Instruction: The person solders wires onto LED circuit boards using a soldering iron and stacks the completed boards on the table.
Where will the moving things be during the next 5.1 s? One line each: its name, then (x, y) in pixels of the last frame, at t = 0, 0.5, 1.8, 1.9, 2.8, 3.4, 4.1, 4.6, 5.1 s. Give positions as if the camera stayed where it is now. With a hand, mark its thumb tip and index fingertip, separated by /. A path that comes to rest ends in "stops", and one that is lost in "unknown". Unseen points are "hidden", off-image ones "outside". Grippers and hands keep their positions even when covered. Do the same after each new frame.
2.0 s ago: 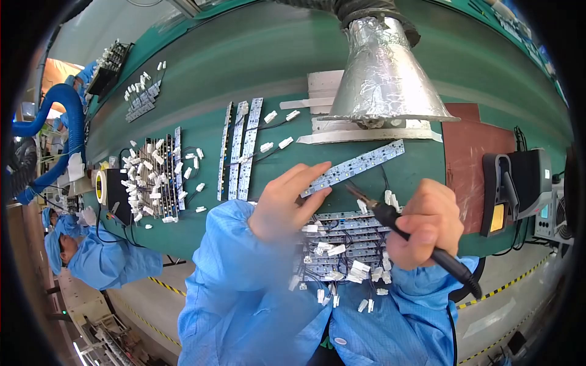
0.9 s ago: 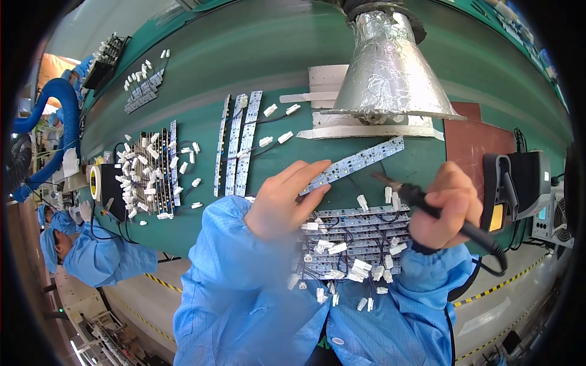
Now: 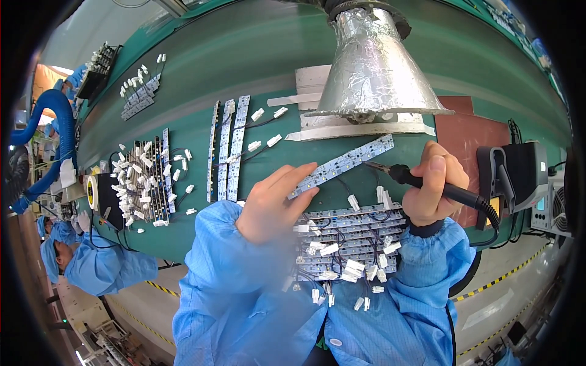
black soldering iron: (429, 186) (441, 185) (456, 166) (456, 166) (451, 162) (449, 160) (472, 155) (469, 153) (468, 150)
LED strip board with wires: (342, 165) (341, 165) (341, 165) (341, 165) (339, 164) (340, 164) (340, 163) (205, 174) (202, 155)
left hand: (312, 192)/(314, 165) (311, 194)/(313, 165) (313, 193)/(312, 166) (311, 192)/(310, 166) (308, 189)/(308, 164) (309, 189)/(308, 164) (309, 190)/(307, 164) (188, 221)/(178, 203) (203, 199)/(197, 185)
right hand: (435, 159)/(423, 174) (450, 158)/(432, 171) (472, 140)/(451, 153) (473, 140)/(452, 152) (460, 135)/(444, 131) (455, 132)/(440, 135) (489, 134)/(471, 146) (488, 133)/(469, 142) (485, 131)/(465, 139)

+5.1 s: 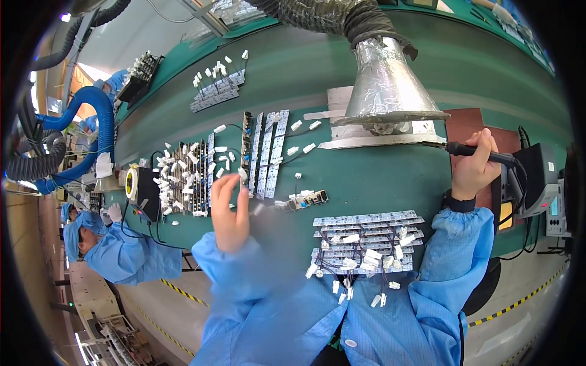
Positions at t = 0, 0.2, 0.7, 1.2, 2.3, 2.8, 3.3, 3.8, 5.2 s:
black soldering iron: (472, 151) (472, 151) (474, 151) (476, 156) (398, 200) (394, 199) (394, 197) (431, 178) (456, 167)
LED strip board with wires: (295, 202) (291, 205) (270, 188) (370, 171) (359, 161) (359, 162) (358, 162) (357, 162) (342, 163)
left hand: (244, 193)/(240, 180) (260, 222)/(260, 205) (243, 218)/(232, 204) (343, 189)/(346, 175) (342, 185)/(349, 162) (344, 186)/(348, 162) (343, 185)/(348, 162) (340, 186)/(348, 162) (327, 186)/(333, 163)
right hand: (485, 132)/(470, 141) (484, 132)/(468, 143) (486, 130)/(469, 141) (490, 136)/(474, 149) (406, 184)/(402, 191) (401, 184)/(398, 191) (401, 180)/(397, 189) (445, 158)/(432, 173) (475, 142)/(459, 161)

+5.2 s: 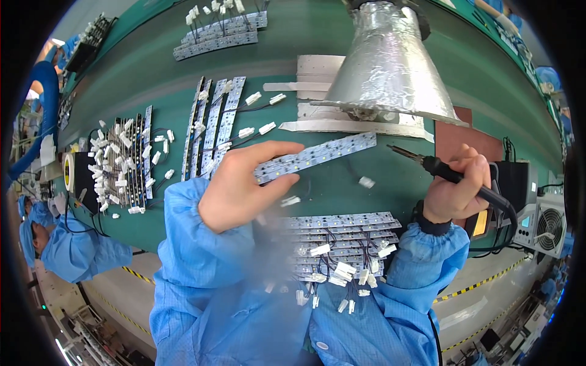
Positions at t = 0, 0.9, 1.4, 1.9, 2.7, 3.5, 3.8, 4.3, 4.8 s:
black soldering iron: (453, 177) (439, 171) (439, 171) (461, 157) (457, 156) (456, 158) (456, 161) (460, 160) (462, 162)
LED strip board with wires: (316, 156) (316, 157) (316, 156) (310, 155) (188, 129) hidden hidden hidden hidden
small bunch of wired LED boards: (216, 127) (216, 127) (216, 127) (216, 127) (216, 127) (190, 58) (174, 16) outside outside
left hand: (290, 180)/(299, 150) (286, 178)/(293, 153) (283, 180)/(289, 154) (280, 177)/(286, 151) (180, 165)/(184, 145) (203, 73)/(181, 64) (181, 32)/(166, 27) (244, 38)/(232, 30) (265, 31)/(267, 36)
right hand: (481, 156)/(456, 170) (451, 147)/(432, 142) (452, 147)/(432, 147) (480, 140)/(459, 149) (473, 135)/(453, 146) (471, 136)/(451, 149) (472, 141)/(454, 154) (478, 140)/(457, 152) (480, 142)/(455, 154)

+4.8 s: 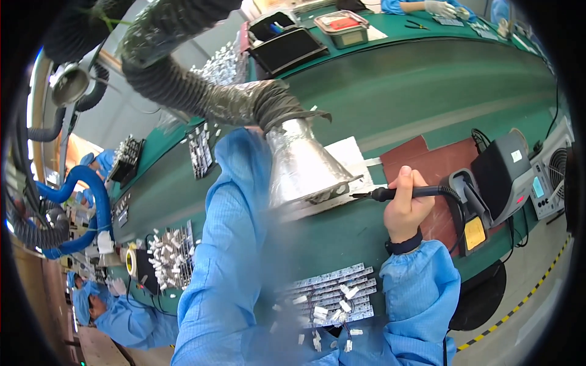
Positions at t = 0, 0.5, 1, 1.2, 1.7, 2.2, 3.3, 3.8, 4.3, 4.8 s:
black soldering iron: (401, 193) (402, 192) (402, 190) (404, 191) (406, 187) (406, 182) (407, 204) (325, 267) (318, 267) (317, 265)
bunch of wired LED boards: hidden hidden hidden hidden (232, 161) (219, 249) (317, 263) stops
LED strip board with wires: hidden hidden hidden hidden hidden hidden (309, 234) (301, 239) stops
left hand: (259, 145)/(263, 148) (266, 130)/(271, 132) (260, 110)/(266, 111) (255, 107)/(261, 106) (240, 147)/(248, 154) (232, 272)/(228, 237) (283, 249)/(282, 234) (284, 258)/(277, 240) stops
right hand: (408, 167)/(396, 189) (407, 165)/(396, 189) (407, 164)/(396, 187) (410, 164)/(399, 187) (413, 162)/(402, 184) (412, 157)/(399, 178) (420, 174)/(406, 196) (327, 254)/(332, 258) (317, 256)/(326, 260) (316, 252)/(325, 257)

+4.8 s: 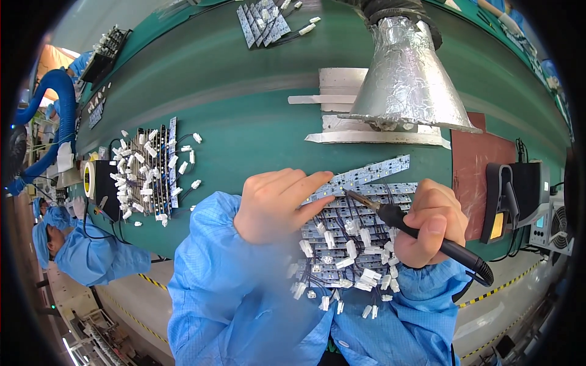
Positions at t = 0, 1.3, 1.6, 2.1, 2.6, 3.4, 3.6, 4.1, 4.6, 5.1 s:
black soldering iron: (418, 231) (445, 201) (475, 188) (466, 177) (464, 176) (479, 172) (480, 167) (481, 168) (482, 170) (491, 200)
LED strip board with wires: (355, 178) (354, 176) (354, 176) (354, 175) (353, 174) (352, 174) (347, 171) (240, 126) (263, 121) (263, 121)
LED strip board with wires: (368, 189) (368, 189) (368, 189) (368, 189) (368, 189) (368, 189) (368, 189) (368, 189) (371, 190) (370, 171)
left hand: (324, 199)/(326, 174) (322, 197)/(323, 173) (321, 196)/(321, 173) (319, 196)/(319, 173) (318, 196)/(319, 172) (313, 196)/(317, 172) (311, 189)/(311, 167) (209, 160)/(207, 147) (323, 203)/(327, 179) (336, 190)/(335, 173)
right hand: (433, 216)/(420, 219) (458, 176)/(442, 193) (493, 164)/(472, 178) (477, 152)/(460, 166) (473, 150)/(457, 156) (493, 148)/(474, 162) (495, 146)/(477, 162) (496, 146)/(476, 162) (497, 143)/(475, 163) (518, 184)/(493, 196)

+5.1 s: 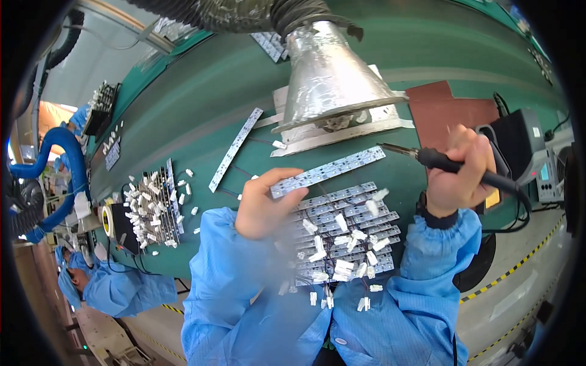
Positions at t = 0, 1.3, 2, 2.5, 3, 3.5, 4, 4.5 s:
black soldering iron: (453, 166) (377, 212) (411, 176) (408, 173) (405, 170) (405, 169) (434, 149) (430, 146)
right hand: (480, 137)/(456, 160) (369, 190)/(373, 199) (421, 146)/(408, 169) unknown

